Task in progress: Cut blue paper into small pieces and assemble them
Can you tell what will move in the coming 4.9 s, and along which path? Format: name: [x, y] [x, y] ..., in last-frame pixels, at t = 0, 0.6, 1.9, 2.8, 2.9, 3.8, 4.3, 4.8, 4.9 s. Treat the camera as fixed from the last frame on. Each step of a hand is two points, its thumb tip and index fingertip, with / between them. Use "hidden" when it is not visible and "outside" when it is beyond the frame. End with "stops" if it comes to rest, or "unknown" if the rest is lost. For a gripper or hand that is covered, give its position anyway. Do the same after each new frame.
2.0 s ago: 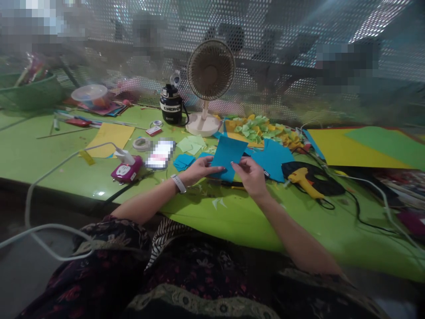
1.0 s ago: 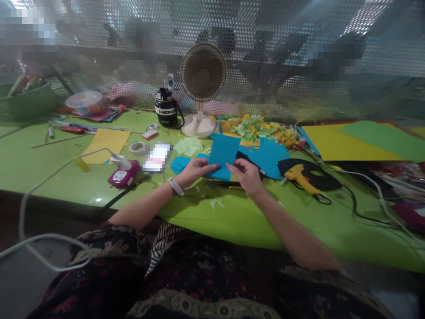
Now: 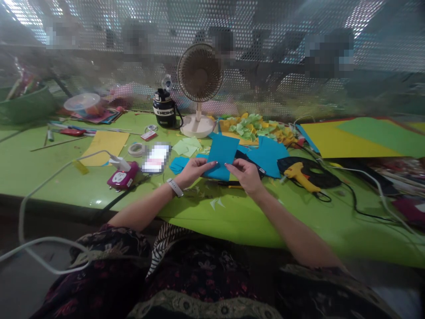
blue paper sheet: [222, 153] [224, 154] [222, 158] [218, 154] [219, 159] [197, 139] stops
black utility knife: hidden [229, 183] [229, 183] [229, 183] [229, 183] [235, 158] stops
left hand: [216, 163]/[210, 171] [221, 175]/[219, 171] [213, 169]/[210, 162] [212, 167]/[207, 160] [213, 168]/[211, 163] [199, 145]/[197, 144] [201, 148]/[200, 146] stops
right hand: [224, 164]/[232, 171] [228, 162]/[236, 168] [224, 170]/[228, 174] [226, 172]/[226, 173] [224, 174]/[224, 175] [237, 165]/[233, 157] [236, 165]/[230, 153] stops

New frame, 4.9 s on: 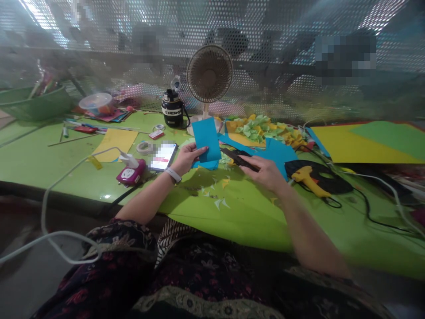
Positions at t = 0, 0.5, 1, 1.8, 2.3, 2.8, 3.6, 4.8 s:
blue paper sheet: [207, 139] [207, 139] [210, 143] [213, 147] [213, 148] [215, 150] [224, 153] [213, 155]
black utility knife: [242, 160] [243, 161] [240, 167] [237, 173] [234, 174] [229, 177] hidden hidden
left hand: [208, 148]/[207, 146] [208, 148]/[207, 147] [211, 152]/[210, 151] [213, 155]/[212, 152] [214, 155]/[213, 153] [216, 156]/[214, 154] [225, 167]/[222, 165] [212, 152]/[211, 154]
right hand: [242, 167]/[236, 156] [242, 167]/[237, 157] [239, 171]/[233, 161] [235, 176]/[228, 168] [232, 179]/[226, 170] [230, 182]/[222, 175] [228, 168]/[233, 171] [223, 180]/[227, 184]

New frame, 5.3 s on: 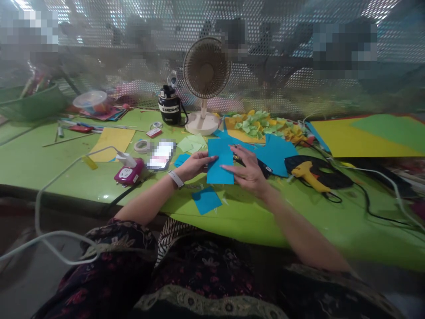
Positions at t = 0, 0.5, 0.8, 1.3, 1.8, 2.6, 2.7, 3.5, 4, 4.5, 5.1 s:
left hand: [217, 157]/[218, 158] [217, 154]/[221, 162] [224, 167]/[226, 165] [224, 165]/[224, 166] [223, 161]/[218, 170] [224, 163]/[214, 170] [224, 163]/[214, 171] [224, 163]/[211, 171] [228, 178]/[224, 175] [227, 180]/[223, 180] [224, 175]/[223, 174]
right hand: [233, 170]/[222, 167] [233, 163]/[236, 168] [231, 164]/[237, 171] [230, 164]/[237, 172] [230, 164]/[237, 171] [236, 158]/[238, 157] [236, 157]/[237, 162] [234, 160]/[237, 167] [232, 162]/[236, 169] [233, 161]/[236, 169] [224, 176]/[229, 178]

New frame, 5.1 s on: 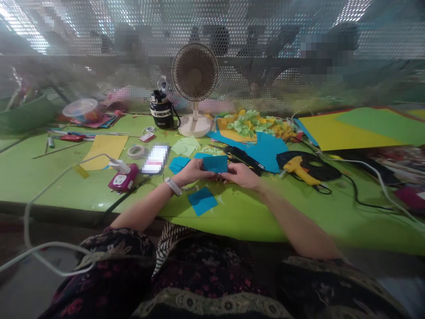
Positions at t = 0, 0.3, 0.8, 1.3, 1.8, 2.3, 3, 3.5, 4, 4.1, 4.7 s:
blue paper sheet: [215, 164] [211, 162] [210, 161] [223, 150] [206, 152] [198, 148] [197, 149] [197, 148] [201, 154] stops
black utility knife: [224, 178] [224, 178] [224, 178] [224, 178] [227, 178] [230, 155] [230, 155] [231, 156] [230, 162] [229, 162] [226, 165]
left hand: [218, 175]/[217, 174] [215, 174]/[212, 172] [217, 173]/[215, 171] [207, 156]/[206, 151] [205, 153]/[204, 153] [200, 147]/[197, 147] [198, 146]/[196, 147] [198, 147]/[197, 147] [204, 152]/[202, 152] stops
right hand: [218, 176]/[223, 178] [223, 174]/[226, 174] [217, 174]/[223, 177] [227, 163]/[232, 168] [230, 182]/[226, 176] [237, 167]/[236, 160] [239, 164]/[236, 157] [238, 165]/[235, 158] [235, 168]/[229, 161] [235, 168]/[229, 161] [231, 170]/[225, 163]

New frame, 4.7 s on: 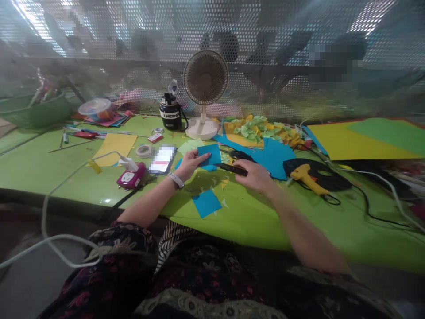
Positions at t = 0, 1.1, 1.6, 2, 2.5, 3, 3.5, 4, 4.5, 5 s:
blue paper sheet: [209, 155] [207, 155] [204, 149] [209, 155] [224, 168] [230, 160] [210, 154] [209, 163] stops
small blue paper square: [207, 203] [207, 203] [206, 203] [216, 178] [222, 175] [230, 164] [210, 157] hidden hidden hidden
black utility knife: [232, 168] [228, 178] [233, 178] stops
left hand: [210, 154]/[208, 154] [209, 153]/[206, 153] [204, 146]/[202, 147] [211, 154]/[207, 154] [222, 167]/[222, 169] [216, 155]/[214, 157] [200, 143]/[202, 145] [207, 149]/[206, 152] [209, 153]/[208, 155] [214, 154]/[215, 159]
right hand: [237, 174]/[231, 166] [237, 184]/[230, 179] [209, 199]/[209, 188] [217, 179]/[222, 174] [223, 172]/[228, 160] [235, 159]/[239, 158] [216, 149]/[219, 149] [267, 158]/[267, 150] [269, 155]/[272, 150] unknown

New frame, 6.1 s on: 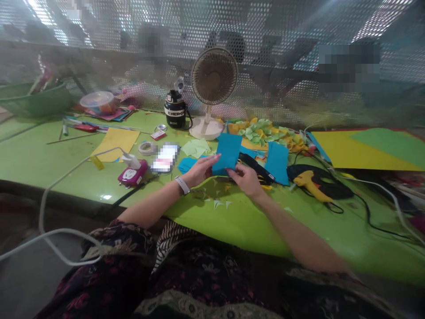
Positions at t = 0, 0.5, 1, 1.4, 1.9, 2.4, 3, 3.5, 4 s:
left hand: [221, 157]/[222, 160] [223, 162]/[221, 161] [224, 164]/[223, 165] [230, 177]/[227, 169] [230, 178]/[226, 173] [228, 174]/[225, 168] [227, 175]/[224, 167] [220, 168]/[218, 156] [223, 172]/[220, 159]
right hand: [225, 169]/[234, 178] [228, 167]/[235, 169] [233, 163]/[238, 170] [234, 162]/[239, 169] [235, 161]/[239, 170] [225, 168]/[235, 177] [225, 169]/[233, 177] [230, 165]/[237, 173] [225, 175]/[227, 177]

